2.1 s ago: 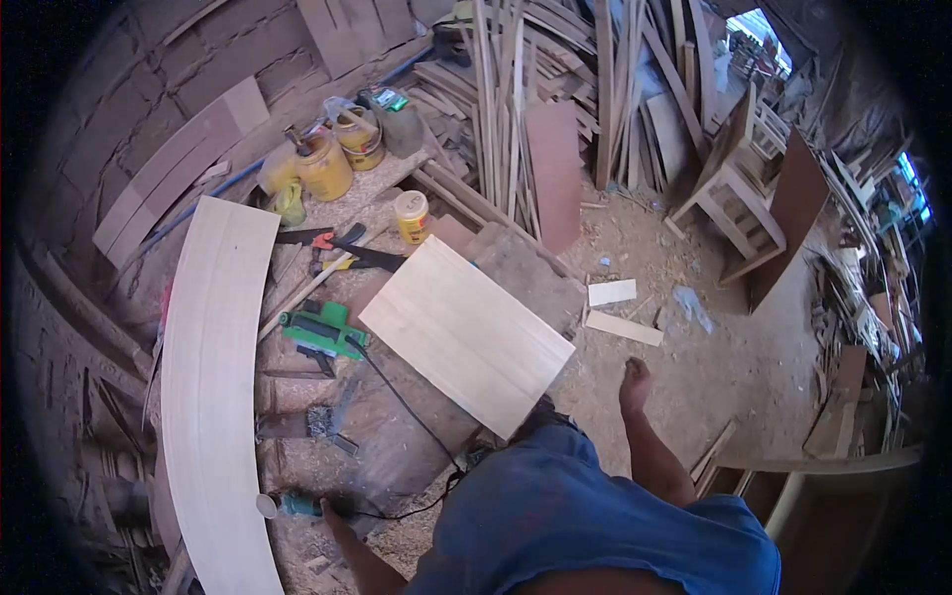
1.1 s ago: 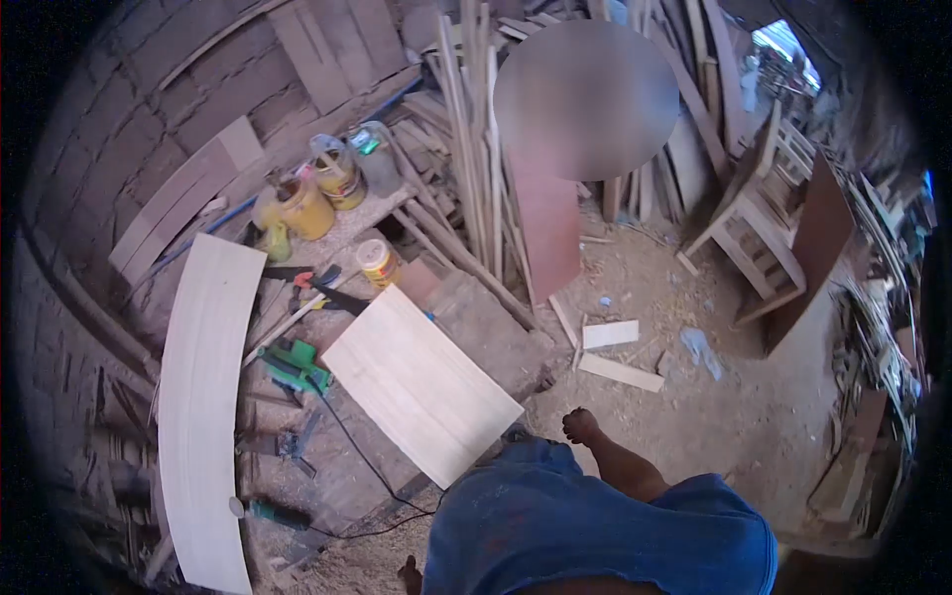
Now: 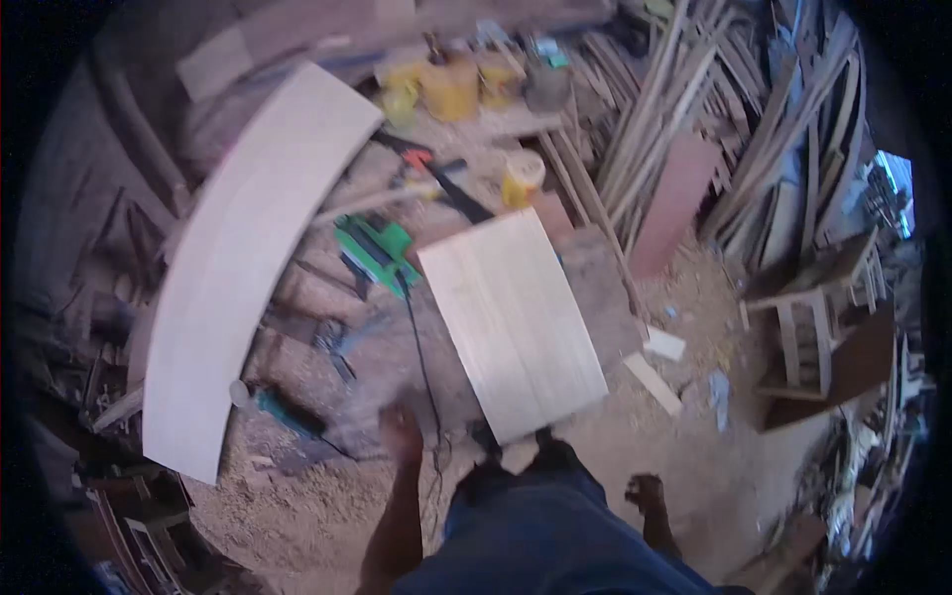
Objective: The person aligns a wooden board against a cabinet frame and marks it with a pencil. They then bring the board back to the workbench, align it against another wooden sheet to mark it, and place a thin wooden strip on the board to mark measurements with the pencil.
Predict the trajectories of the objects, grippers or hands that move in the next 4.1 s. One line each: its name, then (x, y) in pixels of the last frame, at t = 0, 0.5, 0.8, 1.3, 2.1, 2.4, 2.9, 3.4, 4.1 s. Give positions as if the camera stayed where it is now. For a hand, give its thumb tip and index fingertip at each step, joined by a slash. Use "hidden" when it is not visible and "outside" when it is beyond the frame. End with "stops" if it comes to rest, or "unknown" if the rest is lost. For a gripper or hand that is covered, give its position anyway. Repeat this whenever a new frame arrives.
reddish-brown plywood sheet: (672, 205) (672, 205) (672, 205) (671, 197) (686, 255) (751, 311) (704, 376) (545, 357) (487, 355)
yellow pencil: hidden hidden hidden (692, 138) (725, 211) hidden hidden hidden hidden
left hand: (407, 407)/(400, 402) (511, 268)/(492, 250) (520, 250)/(491, 240) (526, 243)/(498, 232) (523, 245)/(497, 234) (519, 251)/(491, 240) (498, 285)/(461, 264) (463, 287)/(454, 286) (421, 257)/(401, 247)
right hand: (636, 476)/(634, 477) (627, 487)/(623, 487) (681, 383)/(674, 391) (684, 150)/(685, 133) (722, 228)/(725, 224) (818, 307)/(818, 309) (775, 519)/(772, 505) (675, 483)/(662, 471) (617, 461)/(602, 449)

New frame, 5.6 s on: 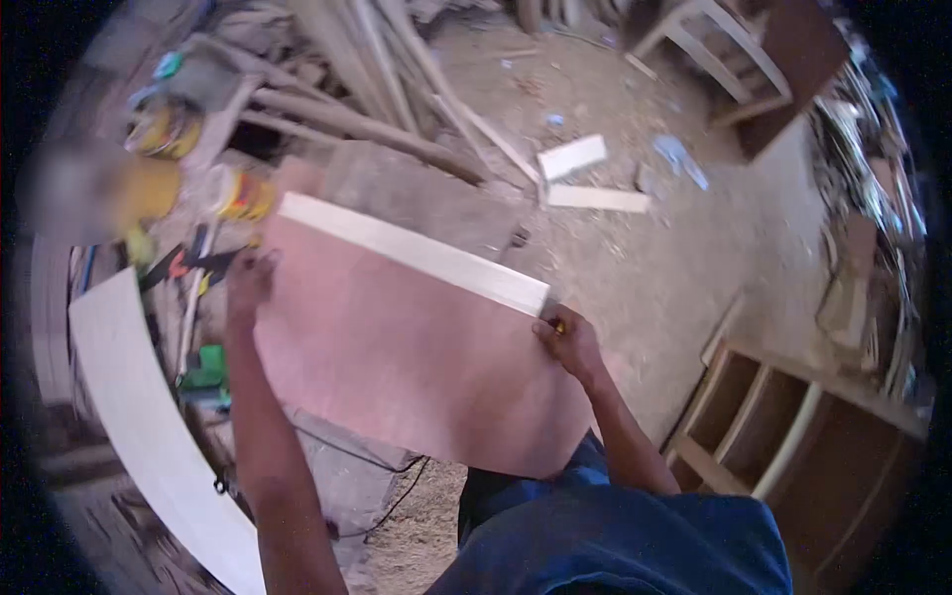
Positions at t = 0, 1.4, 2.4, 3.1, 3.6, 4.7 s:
reddish-brown plywood sheet: (416, 350) (450, 339) (458, 331) (460, 329) (434, 326) (411, 315)
yellow pencil: (558, 326) (576, 282) (577, 277) (575, 275) (572, 283) (573, 283)
left hand: (276, 253)/(266, 266) (286, 232)/(278, 219) (281, 232)/(277, 219) (282, 230)/(276, 219) (267, 237)/(269, 223) (278, 221)/(275, 213)
right hand: (536, 326)/(544, 322) (555, 297)/(555, 280) (557, 287)/(558, 280) stops

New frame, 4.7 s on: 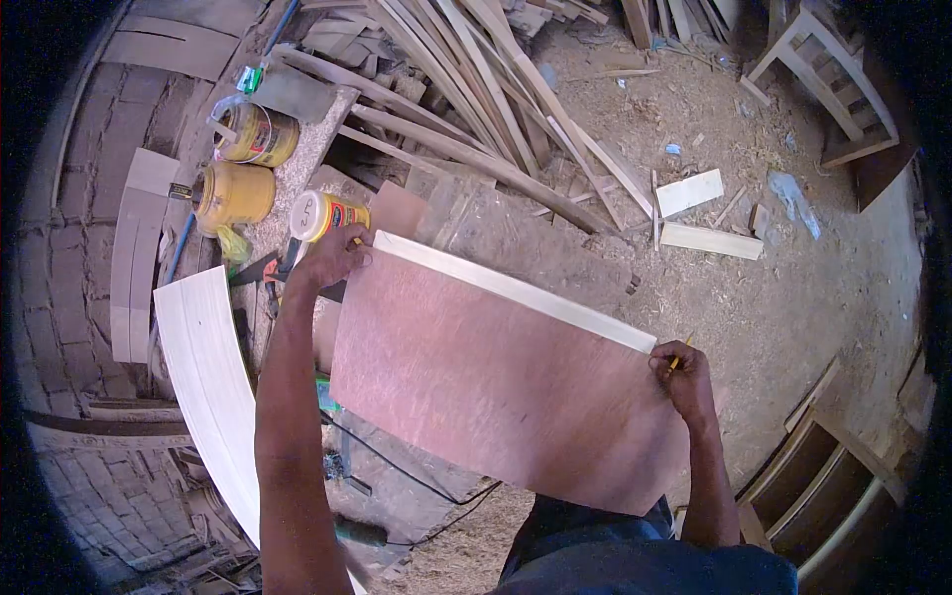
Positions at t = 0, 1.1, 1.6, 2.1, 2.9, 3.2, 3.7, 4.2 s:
reddish-brown plywood sheet: (498, 379) (506, 382) (546, 395) (547, 400) (537, 380) (490, 382) (464, 379) (477, 383)
yellow pencil: (672, 364) (675, 365) (678, 357) (676, 357) (570, 276) (512, 236) (379, 240) (423, 261)
left hand: (369, 259)/(366, 249) (364, 255)/(365, 240) (361, 256)/(364, 249) (385, 274)/(366, 258) (491, 329)/(412, 280) (498, 326)/(407, 278) stops
right hand: (654, 363)/(656, 362) (654, 362)/(655, 358) (653, 363)/(655, 359) (659, 362)/(658, 358) (687, 297)/(684, 286) (507, 236)/(500, 229) (383, 240)/(383, 237) (427, 254)/(430, 253)

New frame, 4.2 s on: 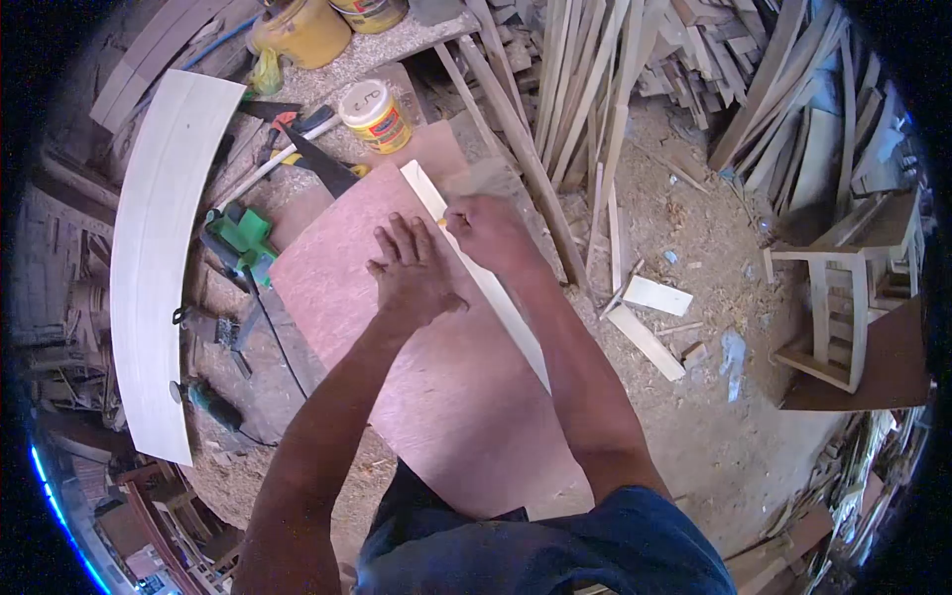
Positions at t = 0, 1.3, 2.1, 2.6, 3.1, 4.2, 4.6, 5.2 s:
reddish-brown plywood sheet: (424, 350) (496, 362) (779, 231) (679, 109) (668, 100) stops
yellow pencil: (445, 222) hidden (897, 188) (680, 4) outside outside outside hidden
left hand: (461, 308)/(413, 221) (457, 308)/(403, 231) (434, 202)/(377, 190) (433, 195)/(376, 185) (428, 201)/(372, 193) (426, 199)/(371, 188) (424, 203)/(373, 191) (423, 213)/(360, 200)
right hand: (454, 219)/(454, 219) (634, 521)/(614, 507) (863, 200)/(876, 203) (678, 34)/(680, 22) outside outside outside unknown

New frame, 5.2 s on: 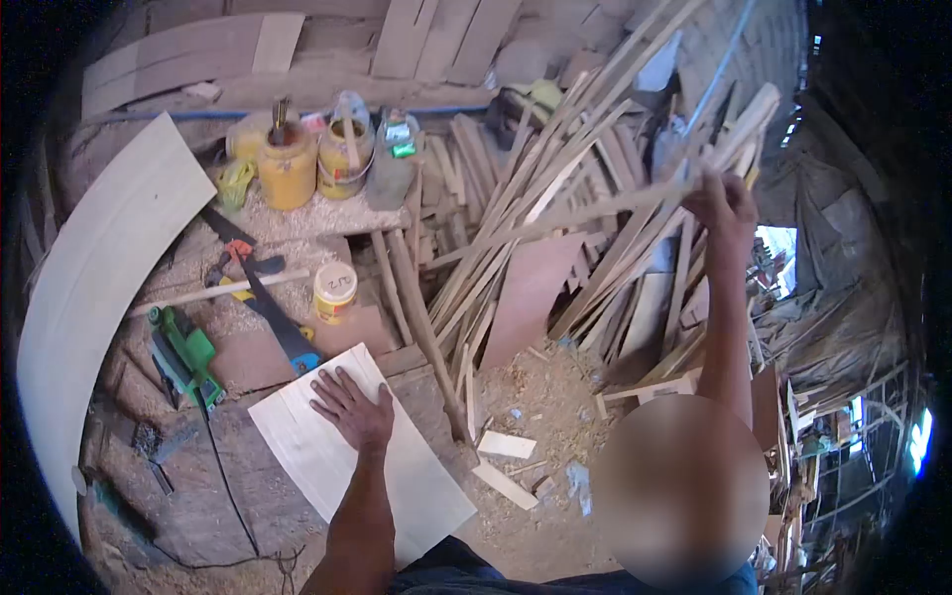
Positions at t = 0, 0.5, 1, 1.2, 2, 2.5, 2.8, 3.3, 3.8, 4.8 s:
yellow pencil: hidden hidden hidden hidden hidden hidden hidden hidden (654, 247) (491, 175)
thin wooden strip: (573, 217) (617, 410) (531, 535) (533, 544) (569, 541) (549, 553) (576, 557) (674, 460) (572, 262) hidden
left hand: (380, 387)/(336, 369) (440, 422)/(459, 408) (443, 509)/(449, 476) (444, 531)/(446, 504) (499, 505)/(498, 480) (458, 492)/(465, 477) (504, 502)/(504, 502) (339, 382)/(303, 387) (345, 382)/(308, 387) (346, 373)/(311, 372)
right hand: (710, 173)/(704, 182) (800, 523)/(802, 507) (672, 582)/(658, 579) (665, 568)/(650, 569) (647, 575)/(642, 565) (637, 589)/(635, 578) outside (749, 518)/(740, 505) (627, 247)/(620, 250) (465, 188)/(473, 185)

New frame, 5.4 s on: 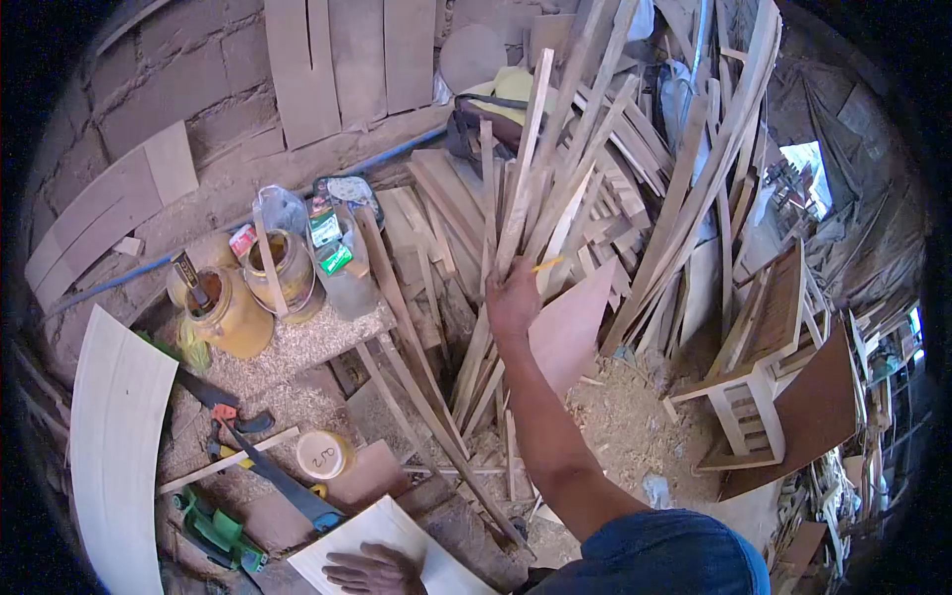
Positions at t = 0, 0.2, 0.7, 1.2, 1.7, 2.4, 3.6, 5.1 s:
yellow pencil: (546, 265) (556, 287) (535, 314) (562, 228) (572, 189) (796, 239) hidden hidden
long thin wooden strip: hidden hidden hidden (497, 285) (504, 257) (662, 297) outside (664, 587)
pale wooden slat: (515, 223) (496, 269) stops
left hand: (361, 545)/(326, 557) (361, 546)/(328, 555) (363, 542)/(329, 551) (362, 544)/(329, 553) (363, 544)/(328, 554) (365, 546)/(331, 557) outside outside
right hand: (496, 276)/(514, 268) (508, 289)/(521, 282) (500, 324)/(509, 325) (506, 247)/(523, 249) (505, 211)/(528, 209) (761, 228)/(748, 230) (704, 577)/(692, 576) (719, 542)/(710, 546)

